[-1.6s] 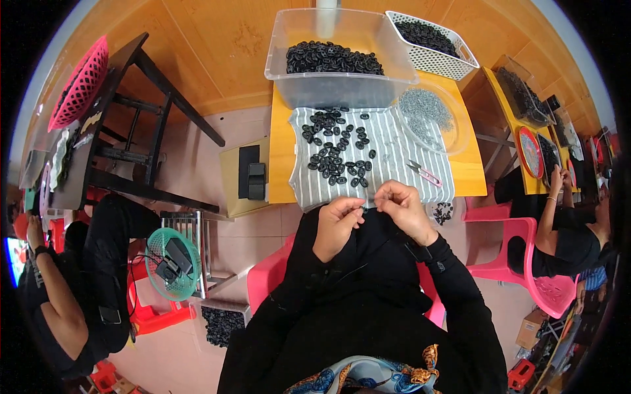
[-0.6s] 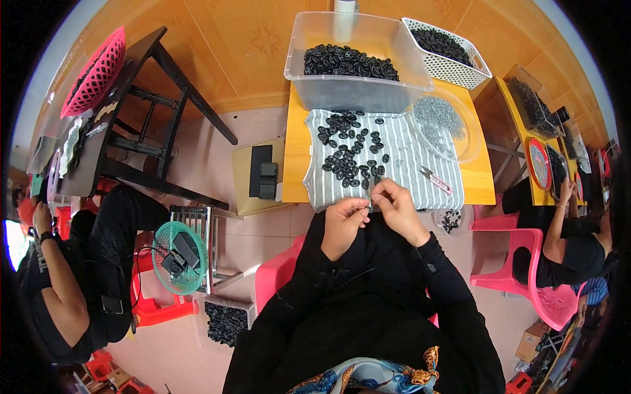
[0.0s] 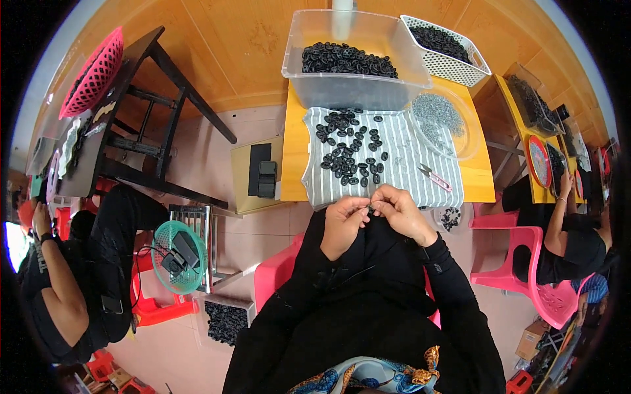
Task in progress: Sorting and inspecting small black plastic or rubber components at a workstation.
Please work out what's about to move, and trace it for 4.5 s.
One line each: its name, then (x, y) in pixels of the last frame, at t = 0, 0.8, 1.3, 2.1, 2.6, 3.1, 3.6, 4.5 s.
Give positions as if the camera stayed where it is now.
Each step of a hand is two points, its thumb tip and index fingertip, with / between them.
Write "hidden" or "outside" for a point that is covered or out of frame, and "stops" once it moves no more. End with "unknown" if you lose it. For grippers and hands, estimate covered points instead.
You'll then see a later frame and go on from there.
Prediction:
black oval plastic cap: hidden hidden hidden (391, 184) (383, 191) (379, 205) stops
right hand: (375, 203)/(374, 206) (384, 187)/(383, 186) (374, 163)/(375, 159) (406, 186)/(408, 185) (387, 194)/(383, 191) (385, 205)/(381, 200) (385, 206)/(381, 202) (380, 219)/(380, 206)

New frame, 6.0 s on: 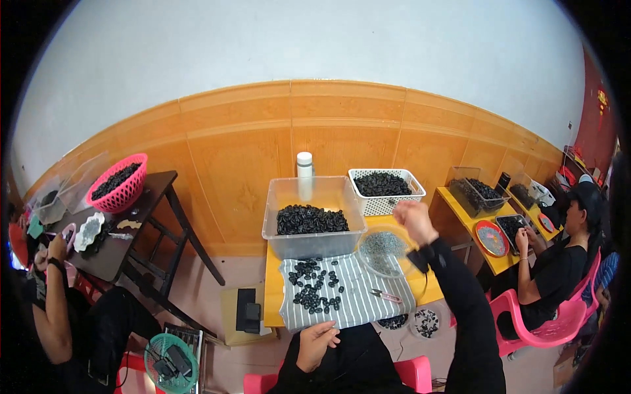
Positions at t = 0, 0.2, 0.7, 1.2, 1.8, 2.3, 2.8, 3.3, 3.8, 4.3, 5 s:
black oval plastic cap: (341, 289) (341, 289) (341, 289) (341, 289) (341, 289) (345, 291) (349, 293) (352, 298) (354, 303) stops
left hand: (333, 331)/(335, 323) (327, 329)/(331, 325) (341, 334)/(346, 330) (353, 337)/(357, 334) (340, 333)/(344, 329) stops
right hand: (397, 215)/(395, 216) (376, 236)/(370, 242) unknown

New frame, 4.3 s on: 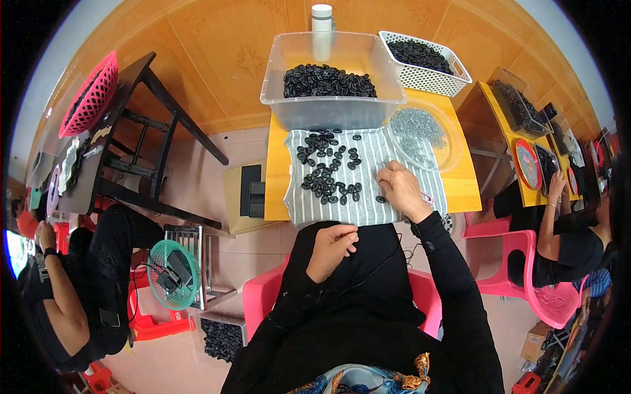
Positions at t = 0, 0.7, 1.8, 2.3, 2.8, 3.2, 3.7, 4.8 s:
small metal spring: hidden (380, 168) (382, 185) (377, 199) hidden hidden hidden hidden
left hand: (354, 234)/(358, 230) (363, 227)/(365, 222) (380, 194)/(378, 187) (372, 194)/(371, 198) (369, 212)/(374, 216) (323, 196)/(322, 194) (298, 179)/(297, 171) (323, 154)/(325, 140)
right hand: (386, 182)/(384, 180) (388, 178)/(388, 176) (389, 191)/(387, 180) (389, 197)/(389, 188) (384, 214)/(383, 215) (386, 210)/(387, 213) stops

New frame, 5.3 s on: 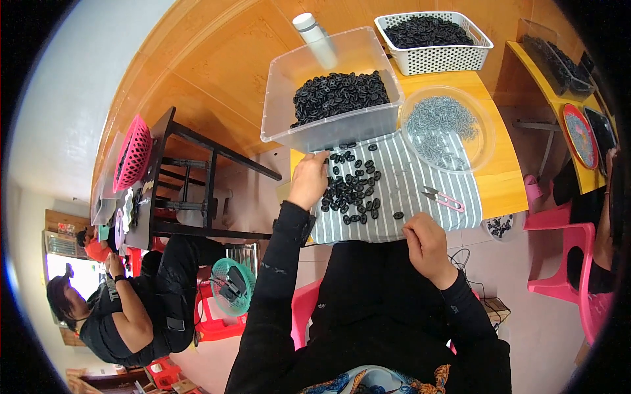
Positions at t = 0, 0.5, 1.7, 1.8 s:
left hand: (325, 167)/(329, 156) (337, 169)/(338, 163) (369, 238)/(372, 226) (371, 241)/(374, 229)
right hand: (410, 230)/(411, 229) (409, 231)/(410, 229) (402, 235)/(400, 238) (398, 237)/(397, 239)

